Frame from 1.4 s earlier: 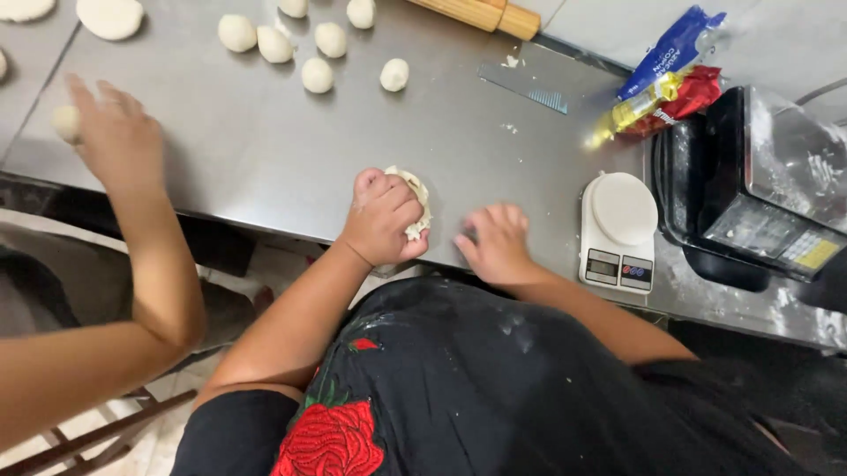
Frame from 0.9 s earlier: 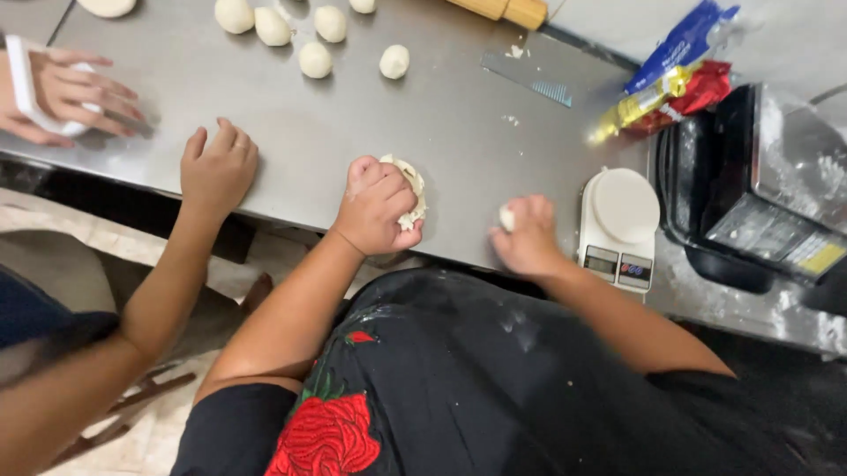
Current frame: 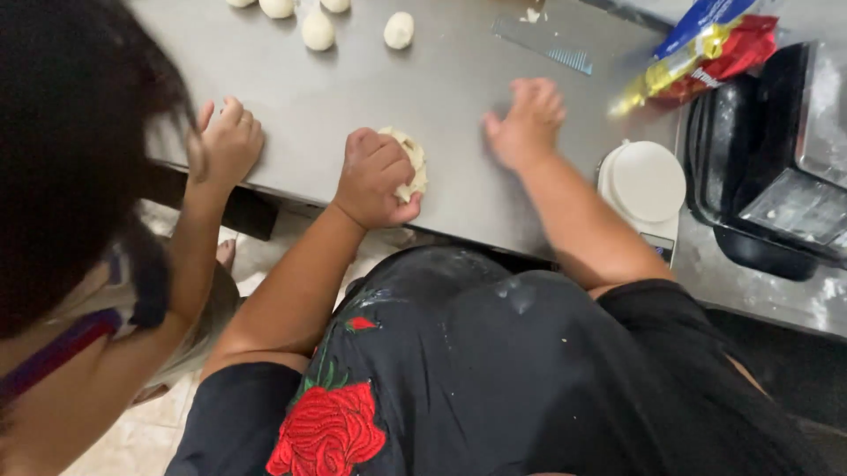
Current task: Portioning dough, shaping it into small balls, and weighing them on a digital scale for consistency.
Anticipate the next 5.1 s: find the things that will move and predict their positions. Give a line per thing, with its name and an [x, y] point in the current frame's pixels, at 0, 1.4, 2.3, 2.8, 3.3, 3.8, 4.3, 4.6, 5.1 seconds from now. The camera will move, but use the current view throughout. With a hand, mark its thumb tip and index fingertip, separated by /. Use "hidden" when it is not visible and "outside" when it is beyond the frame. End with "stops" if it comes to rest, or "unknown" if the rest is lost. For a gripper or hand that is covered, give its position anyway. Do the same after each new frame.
large lump of dough: [402, 167] [416, 168] [410, 170] [402, 163] [393, 160] [392, 158] [409, 150] [507, 164] [467, 158]
small dough ball: hidden [521, 174] hidden hidden [468, 149] outside outside stops
left hand: [413, 189]/[401, 181] [428, 191]/[408, 180] [424, 193]/[405, 184] [427, 196]/[405, 184] [420, 193]/[400, 181] [420, 192]/[397, 177] [437, 185]/[413, 160] [508, 214]/[514, 133] [501, 173]/[509, 154]
right hand: [488, 119]/[515, 87] [510, 182]/[518, 171] [449, 162]/[465, 137] [445, 195]/[452, 165] [456, 164]/[461, 138] outside [433, 184]/[435, 147] [488, 187]/[512, 145] [507, 187]/[517, 170]

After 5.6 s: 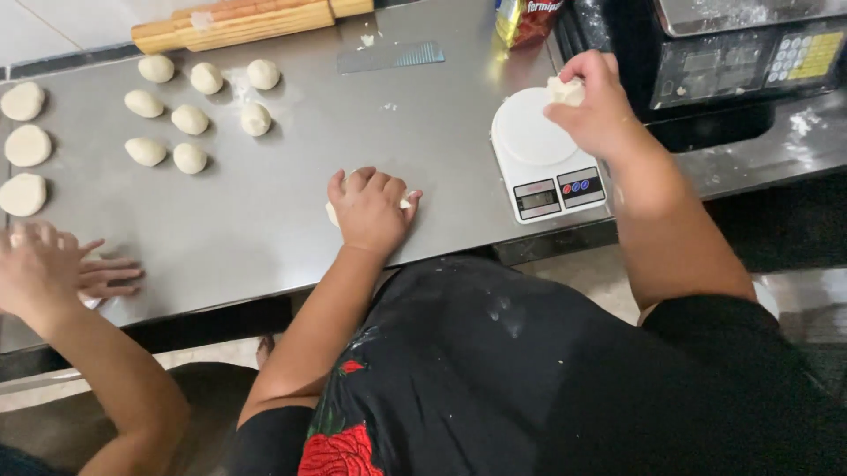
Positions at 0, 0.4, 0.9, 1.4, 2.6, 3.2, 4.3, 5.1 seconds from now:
small dough ball: [565, 91] [543, 121] [543, 121] [543, 121] [543, 121] [543, 121] [543, 121] [551, 103]
left hand: [414, 191]/[397, 195] [413, 195]/[397, 196] [413, 195]/[400, 194] [426, 202]/[400, 169] [418, 206]/[396, 186] [410, 197]/[398, 187] [409, 202]/[400, 180] [409, 203]/[394, 196]
right hand: [552, 110]/[565, 80] [559, 115]/[568, 72] [578, 107]/[583, 95] [459, 178]/[463, 157] [552, 128]/[563, 124] [595, 88]/[607, 100] [399, 212]/[411, 209] [538, 105]/[555, 97]

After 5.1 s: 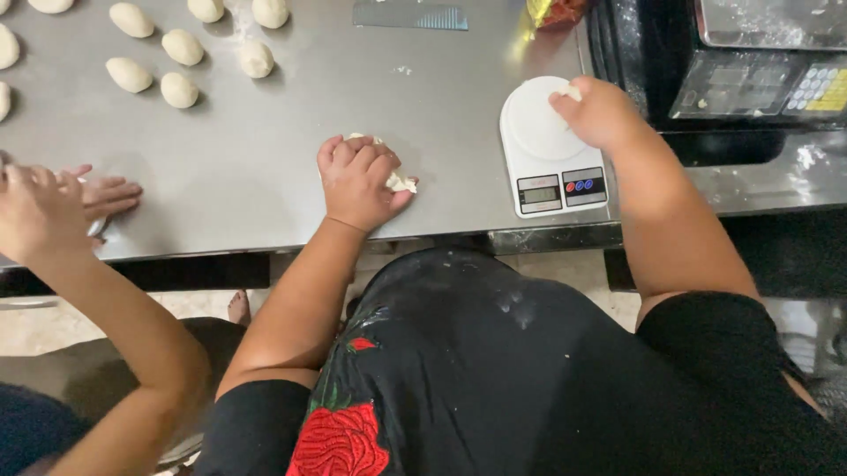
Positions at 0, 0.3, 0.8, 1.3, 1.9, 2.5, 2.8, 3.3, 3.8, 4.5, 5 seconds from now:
large lump of dough: [373, 167] [357, 165] [275, 190] [263, 189] [261, 188] [260, 180] stops
small dough ball: [570, 95] [473, 165] [408, 190] [434, 165] [413, 172] [404, 196] [402, 163] [399, 110] [391, 129] [352, 111] [351, 121]
left hand: [408, 176]/[394, 166] [389, 170]/[367, 174] [318, 193]/[296, 193] [303, 195]/[286, 194] [301, 196]/[285, 193] [301, 187]/[286, 186] stops
right hand: [557, 95]/[574, 90] [478, 178]/[477, 149] [385, 215]/[410, 191] [419, 180]/[447, 163] [395, 188]/[418, 166] [399, 211]/[395, 191] [349, 119]/[368, 101] [369, 113]/[388, 89] [384, 144]/[384, 110] [335, 128]/[336, 98] [326, 138]/[334, 96]

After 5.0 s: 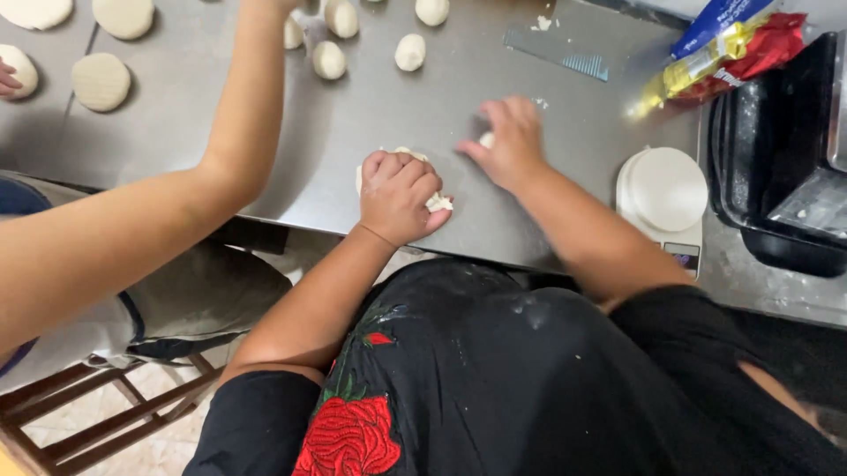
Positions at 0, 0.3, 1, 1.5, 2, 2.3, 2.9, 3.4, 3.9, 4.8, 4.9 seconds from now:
large lump of dough: [409, 178] [410, 179] [413, 179] [412, 174] [416, 176] [416, 182] [536, 196] [495, 185] [500, 186] [523, 186] [525, 185]
small dough ball: [488, 140] [486, 197] [499, 163] [485, 166] [460, 48] stops
small piece of dough: hidden hidden hidden hidden hidden hidden hidden [540, 183] [648, 181] [693, 178] [693, 178]
left hand: [454, 204]/[432, 189] [456, 202]/[434, 189] [457, 198]/[436, 189] [455, 196]/[436, 186] [448, 189]/[433, 185] [450, 198]/[434, 191] [530, 250]/[538, 151] [528, 192]/[529, 179] [554, 204]/[530, 186] [529, 208]/[549, 170] [529, 206]/[553, 180]
right hand: [457, 150]/[481, 113] [491, 236]/[483, 213] [494, 180]/[498, 149] [482, 189]/[477, 154] [446, 52]/[474, 41] [480, 109]/[501, 79] [528, 226]/[545, 165] [526, 195]/[541, 183] [628, 206]/[660, 176] [517, 208]/[530, 191] [515, 207]/[526, 199]

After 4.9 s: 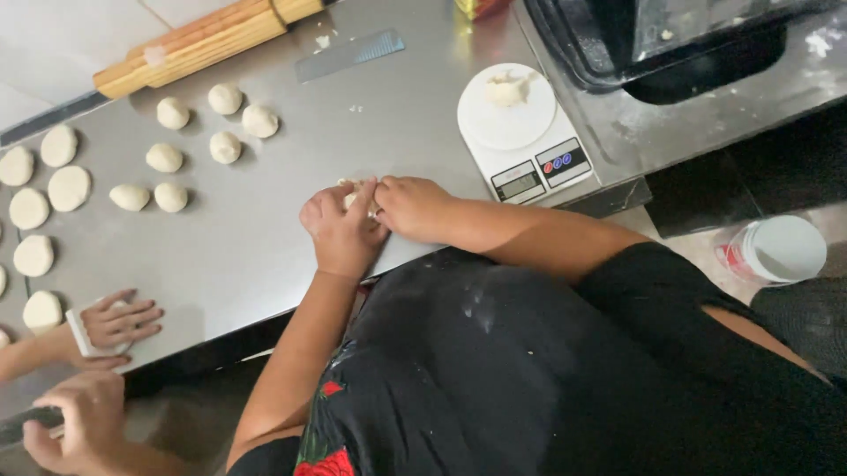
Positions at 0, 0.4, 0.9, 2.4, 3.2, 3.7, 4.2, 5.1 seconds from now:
left hand: [381, 213]/[373, 183] [390, 208]/[374, 194] [388, 211]/[372, 199] [382, 212]/[355, 180] [388, 214]/[360, 194] [392, 218]/[362, 204] [385, 216]/[362, 203] [380, 213]/[356, 209]
right hand: [377, 218]/[385, 205] [412, 174]/[416, 170] [505, 93]/[531, 80] [373, 225]/[374, 210] [502, 87]/[527, 83] [362, 225]/[388, 197] [381, 223]/[395, 216] [540, 46]/[523, 57]

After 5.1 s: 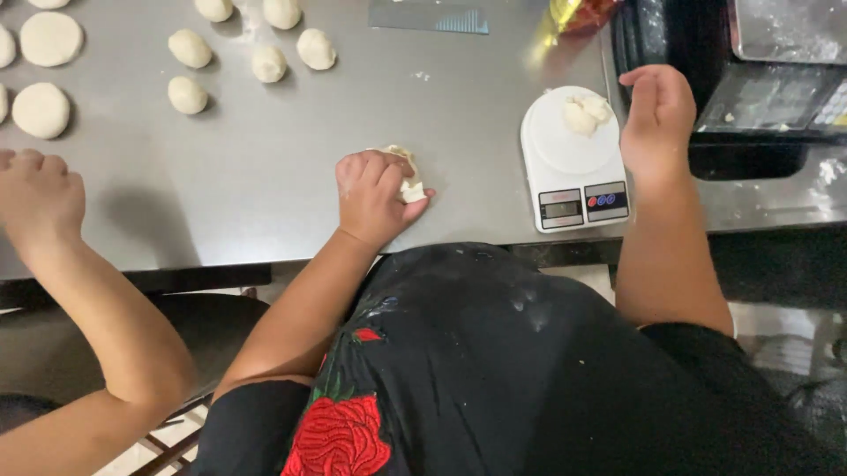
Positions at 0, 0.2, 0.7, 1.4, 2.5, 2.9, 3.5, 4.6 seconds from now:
large lump of dough: [398, 175] [398, 175] [391, 173] [322, 193] stops
small piece of dough: [585, 114] [585, 114] [574, 111] hidden [446, 195] [432, 135] [438, 136] hidden
left hand: [432, 186]/[408, 173] [435, 195]/[413, 163] [425, 190]/[412, 177] [358, 202]/[344, 198] [348, 202]/[336, 196] [344, 206]/[333, 200] [350, 207]/[336, 200] [351, 206]/[334, 198]
right hand: [653, 78]/[627, 83] [522, 128]/[499, 124] [551, 118]/[578, 78] [411, 213]/[424, 189] [429, 202]/[442, 189] [414, 144]/[427, 134] [421, 135]/[431, 124] [414, 139]/[418, 118]

